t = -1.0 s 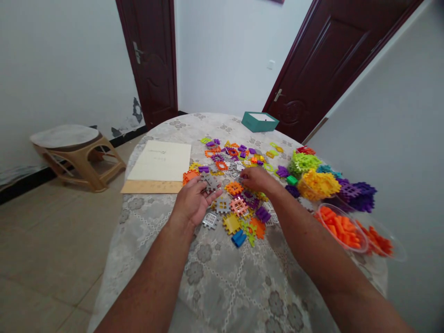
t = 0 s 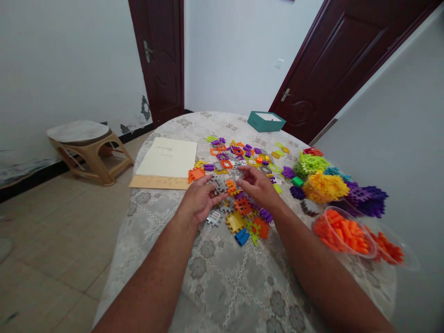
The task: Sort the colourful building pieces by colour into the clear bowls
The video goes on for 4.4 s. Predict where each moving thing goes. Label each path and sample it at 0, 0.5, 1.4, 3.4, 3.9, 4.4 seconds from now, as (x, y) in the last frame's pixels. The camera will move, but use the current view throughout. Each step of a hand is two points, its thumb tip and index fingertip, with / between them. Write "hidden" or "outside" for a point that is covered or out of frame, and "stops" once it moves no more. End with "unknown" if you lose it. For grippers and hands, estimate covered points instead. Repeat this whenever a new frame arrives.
left hand: (219, 186)/(219, 175) (224, 190)/(228, 180) (226, 188)/(229, 179) (220, 186)/(217, 175) stops
right hand: (237, 181)/(236, 170) (233, 187)/(223, 176) (231, 191)/(230, 175) unknown

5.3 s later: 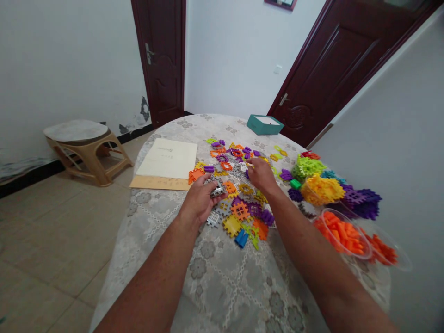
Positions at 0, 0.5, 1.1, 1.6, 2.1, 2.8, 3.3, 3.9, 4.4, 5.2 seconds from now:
stack of grey building pieces: (217, 190) (218, 190) (218, 190) (219, 190) (219, 194) (215, 184) (217, 186) (218, 190) (222, 187) (273, 211)
left hand: (220, 182)/(215, 174) (221, 183)/(215, 173) (221, 184)/(216, 174) (220, 177)/(221, 180) (227, 186)/(225, 180) (216, 180)/(213, 172) (217, 180)/(213, 171) (221, 176)/(221, 178) (229, 186)/(226, 176) unknown
right hand: (248, 168)/(244, 163) (242, 180)/(242, 173) (253, 174)/(252, 177) (229, 192)/(229, 185) (225, 198)/(222, 189) (252, 178)/(247, 175) (239, 181)/(239, 175) (227, 190)/(227, 183) (223, 192)/(226, 182) (277, 207)/(268, 206)

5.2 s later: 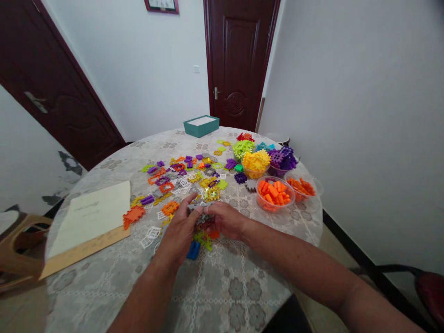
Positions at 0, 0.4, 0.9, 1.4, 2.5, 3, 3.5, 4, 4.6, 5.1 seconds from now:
stack of grey building pieces: (203, 216) (215, 211) (216, 208) (220, 200) (252, 180) stops
right hand: (202, 213)/(201, 213) (216, 208)/(214, 210) (219, 203)/(219, 209) (224, 192)/(222, 201) (232, 279)/(245, 272) (232, 277)/(245, 270) (233, 276)/(244, 270) (234, 275)/(242, 269) (234, 275)/(243, 277) (233, 268)/(232, 280)

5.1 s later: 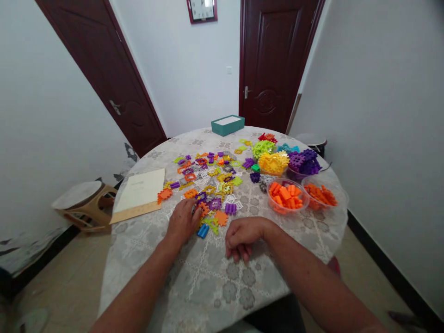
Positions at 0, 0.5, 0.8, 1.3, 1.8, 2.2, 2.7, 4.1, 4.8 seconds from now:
left hand: (200, 209)/(200, 203) (198, 212)/(200, 207) (202, 206)/(204, 198) (205, 199)/(206, 197) (182, 192)/(186, 191) (185, 192)/(189, 193) (218, 205)/(219, 205) (205, 183)/(207, 179) (216, 196)/(220, 192)
right hand: (231, 252)/(229, 261) (229, 251)/(230, 260) (230, 252)/(230, 261) (231, 250)/(230, 260) (230, 251)/(230, 261) (230, 254)/(231, 260) (228, 198)/(223, 202) (227, 209)/(222, 197) (228, 208)/(224, 191)

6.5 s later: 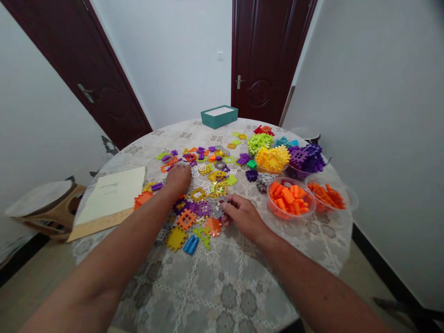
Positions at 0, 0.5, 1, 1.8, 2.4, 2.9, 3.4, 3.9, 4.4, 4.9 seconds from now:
left hand: (189, 174)/(189, 173) (182, 176)/(181, 175) (211, 211)/(209, 206) (181, 192)/(182, 186) (169, 184)/(165, 176) (192, 199)/(189, 190) (221, 222)/(223, 210) (187, 180)/(187, 173) (187, 172)/(184, 167) (177, 160)/(179, 164)

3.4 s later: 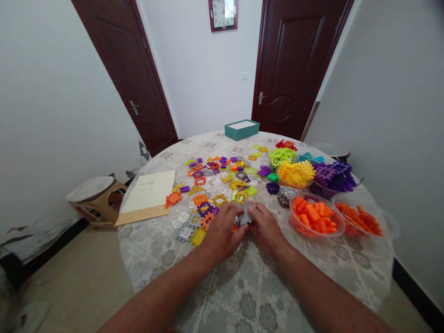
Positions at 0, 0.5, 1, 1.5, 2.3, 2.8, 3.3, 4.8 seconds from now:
stack of grey building pieces: (243, 216) (248, 214) (245, 216) (249, 212) (243, 212) (248, 217) (251, 207) (280, 208)
left hand: (244, 227)/(246, 215) (213, 185)/(213, 178) (210, 178)/(208, 173) (206, 166)/(206, 170) (243, 213)/(245, 206) (252, 231)/(253, 206) (255, 214)/(252, 199) (279, 206)/(273, 203)

